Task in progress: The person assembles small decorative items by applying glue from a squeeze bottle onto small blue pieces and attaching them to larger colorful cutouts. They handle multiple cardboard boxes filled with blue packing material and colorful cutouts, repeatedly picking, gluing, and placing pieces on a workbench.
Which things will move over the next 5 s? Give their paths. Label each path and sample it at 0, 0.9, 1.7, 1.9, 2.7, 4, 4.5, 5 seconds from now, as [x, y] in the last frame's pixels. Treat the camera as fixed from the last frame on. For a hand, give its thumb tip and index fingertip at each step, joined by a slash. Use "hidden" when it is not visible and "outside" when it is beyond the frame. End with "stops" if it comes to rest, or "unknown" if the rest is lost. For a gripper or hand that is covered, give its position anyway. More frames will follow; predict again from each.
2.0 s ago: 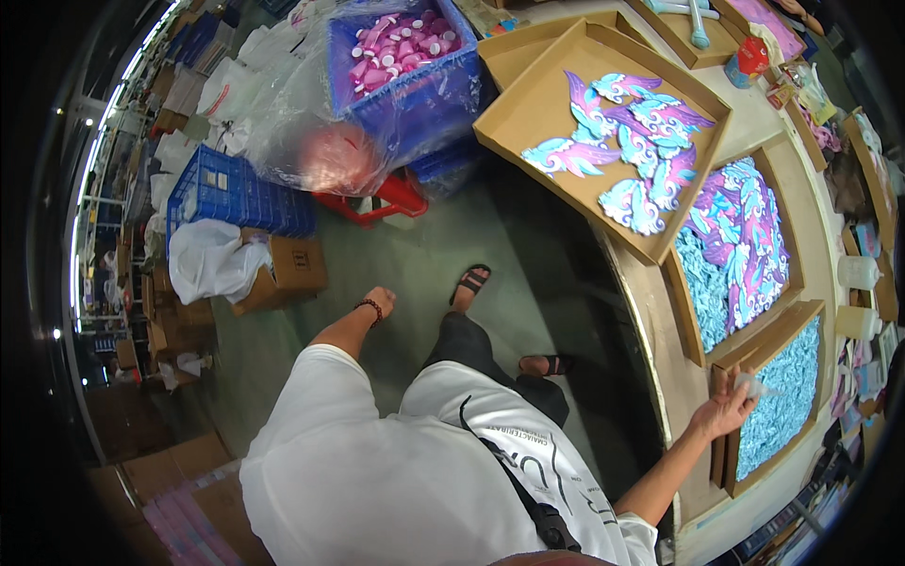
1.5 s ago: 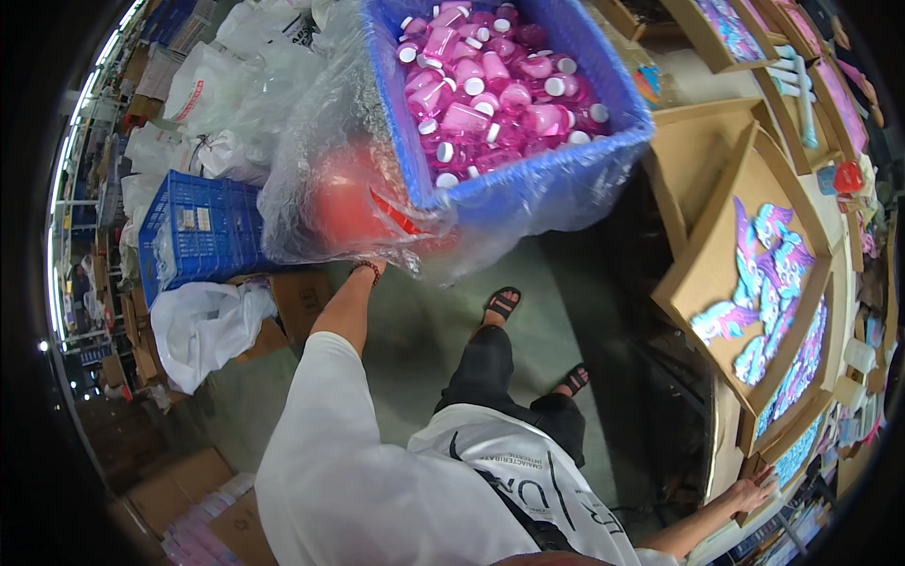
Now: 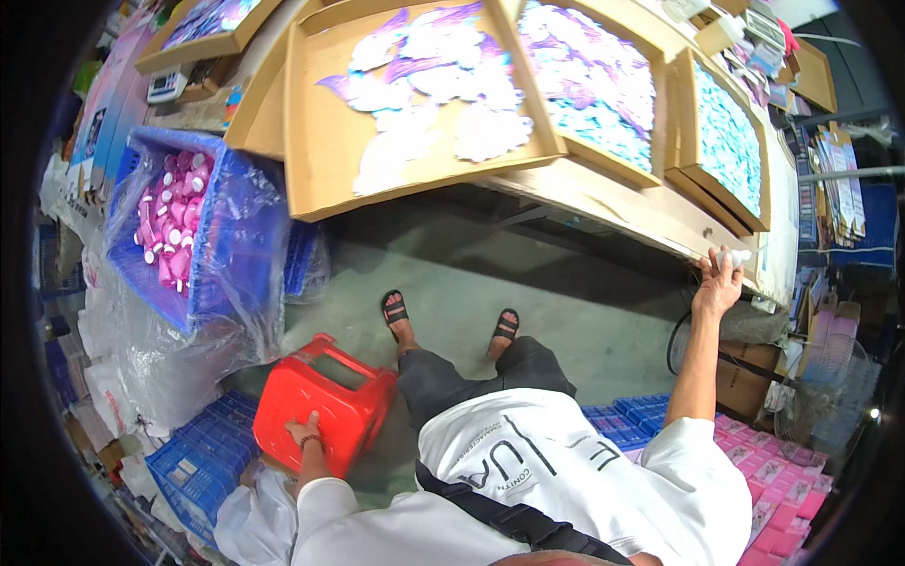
white glue squeeze bottle: [731, 259] [758, 161] [774, 195] [767, 201] [736, 235] [719, 224] stops
red plastic stool: [325, 410] [407, 375] hidden hidden hidden hidden hidden hidden
left hand: [313, 414]/[290, 418] [429, 376]/[404, 382] [427, 348]/[416, 351] [424, 339]/[418, 339] [483, 234]/[482, 231] [724, 149]/[722, 137] [663, 216]/[656, 212] [644, 202]/[660, 196]
right hand: [728, 256]/[731, 251] [756, 158]/[757, 154] [774, 196]/[775, 189] [767, 201]/[769, 193] [732, 232]/[736, 227] [716, 219]/[717, 215] stops

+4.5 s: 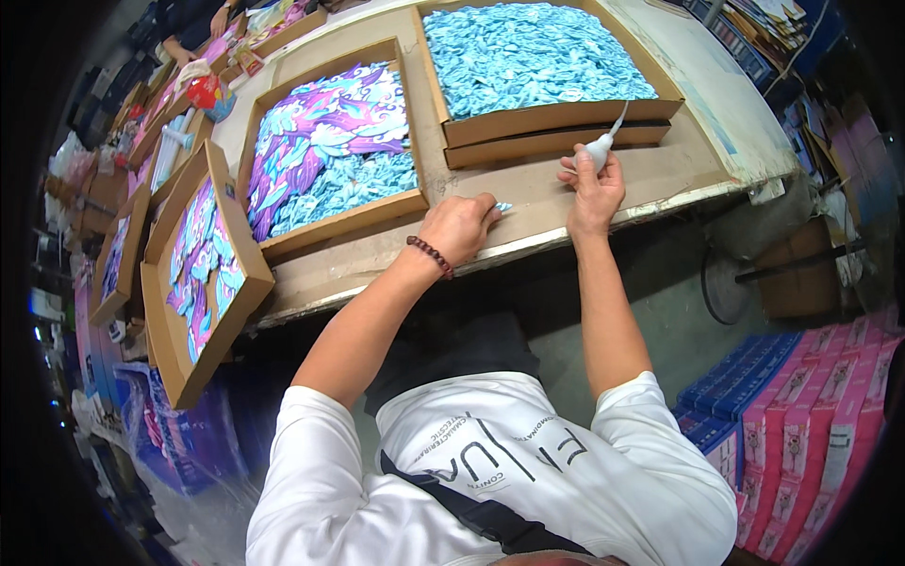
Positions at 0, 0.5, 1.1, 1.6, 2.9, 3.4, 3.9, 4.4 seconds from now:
white glue squeeze bottle: [598, 150] [593, 152] [592, 151] [592, 150] [590, 214] [584, 243] [568, 252] [564, 252]
left hand: [496, 214]/[488, 215] [463, 216]/[479, 193] [460, 217]/[474, 198] [473, 235]/[468, 224] [500, 204]/[493, 201] [464, 234]/[462, 222] stops
right hand: [584, 152]/[589, 143] [580, 150]/[585, 143] [578, 150]/[584, 142] [578, 150]/[584, 143] [583, 218]/[594, 205] [580, 248]/[594, 228] [563, 260]/[580, 243] [560, 260]/[575, 244]

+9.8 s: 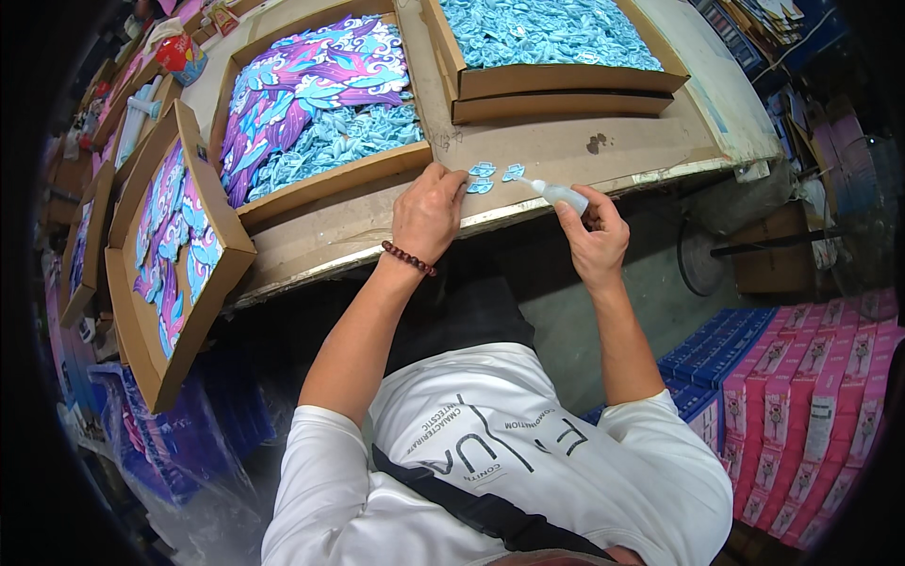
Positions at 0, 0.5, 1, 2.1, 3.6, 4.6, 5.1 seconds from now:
white glue squeeze bottle: [563, 198] [575, 199] [573, 201] [596, 210] [601, 209] [607, 180] [589, 145]
right hand: [560, 204]/[572, 189] [569, 207]/[583, 192] [569, 207]/[580, 194] [591, 214]/[603, 199] [595, 216]/[609, 201] [600, 185]/[603, 165] [580, 151]/[594, 136]

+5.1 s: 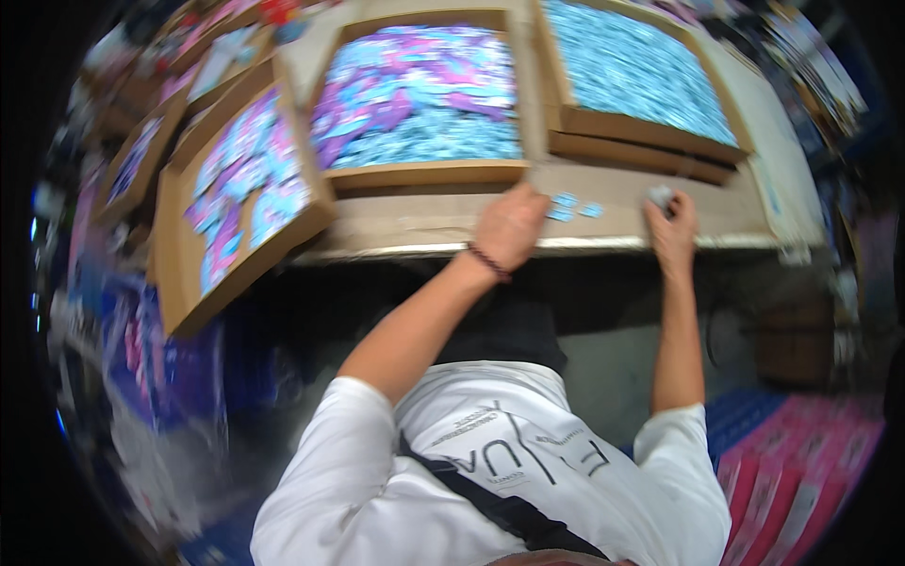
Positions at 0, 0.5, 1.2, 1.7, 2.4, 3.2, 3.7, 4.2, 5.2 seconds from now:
small blue piece: [560, 214] [560, 214] [560, 214] [560, 214] [560, 214] [558, 214] [552, 227] [556, 251] [556, 260]
purple and blue tail-shaped cutout: [221, 255] [221, 255] [227, 247] [452, 290] [510, 322] [571, 322] [559, 310] [547, 300] [533, 299]
left hand: [541, 211]/[543, 205] [553, 222]/[553, 216] [206, 266]/[202, 269] [395, 287]/[397, 280] [479, 300]/[467, 300] [555, 208]/[548, 202] [550, 220]/[546, 227] [550, 243]/[549, 250] [553, 273]/[550, 258]
right hand: [649, 203]/[664, 193] [651, 204]/[671, 188] [694, 224]/[699, 212] [538, 324]/[558, 283] [514, 322]/[504, 296] [580, 288]/[587, 275] [578, 274]/[579, 269] [568, 256]/[569, 257] [563, 263]/[559, 253]

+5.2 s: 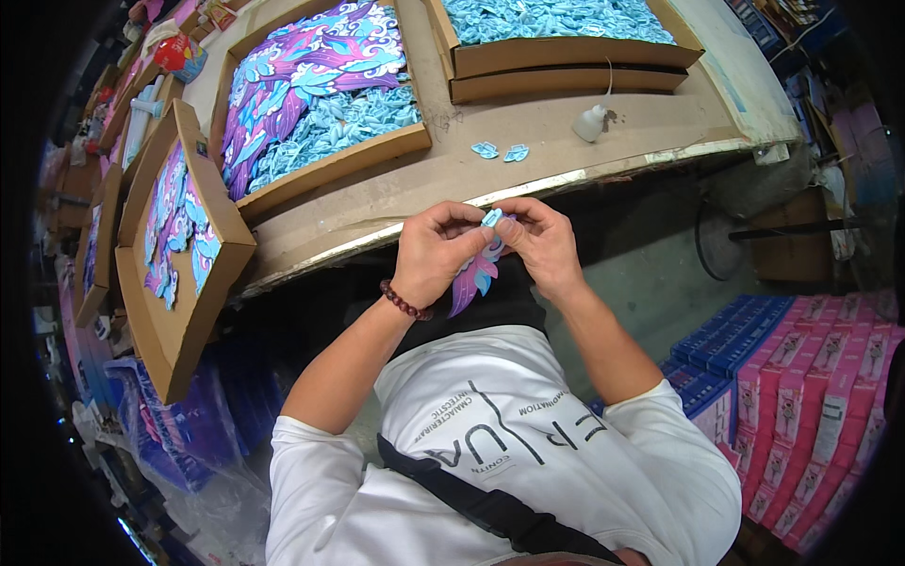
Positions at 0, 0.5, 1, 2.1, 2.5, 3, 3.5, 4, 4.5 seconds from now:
small blue piece: [491, 218] [494, 229] [495, 238] [462, 251] [389, 207] [369, 203] [345, 196] [85, 253] [147, 231]
purple and blue tail-shaped cutout: [478, 266] [480, 281] [477, 258] [467, 266] [423, 241] [413, 239] [390, 224] [125, 275] [162, 249]
left hand: [489, 234]/[483, 218] [495, 249]/[493, 231] [494, 255]/[485, 240] [456, 258]/[455, 245] [393, 223]/[398, 208] [380, 229]/[388, 216] [367, 248]/[379, 233] [110, 278]/[114, 266] [144, 246]/[150, 252]
right hand: [497, 221]/[494, 209] [501, 229]/[496, 219] [498, 242]/[492, 232] [465, 255]/[470, 239] [458, 272]/[453, 259] [448, 271]/[445, 267] [441, 273]/[437, 264] [448, 230]/[444, 224] [419, 212]/[421, 210]

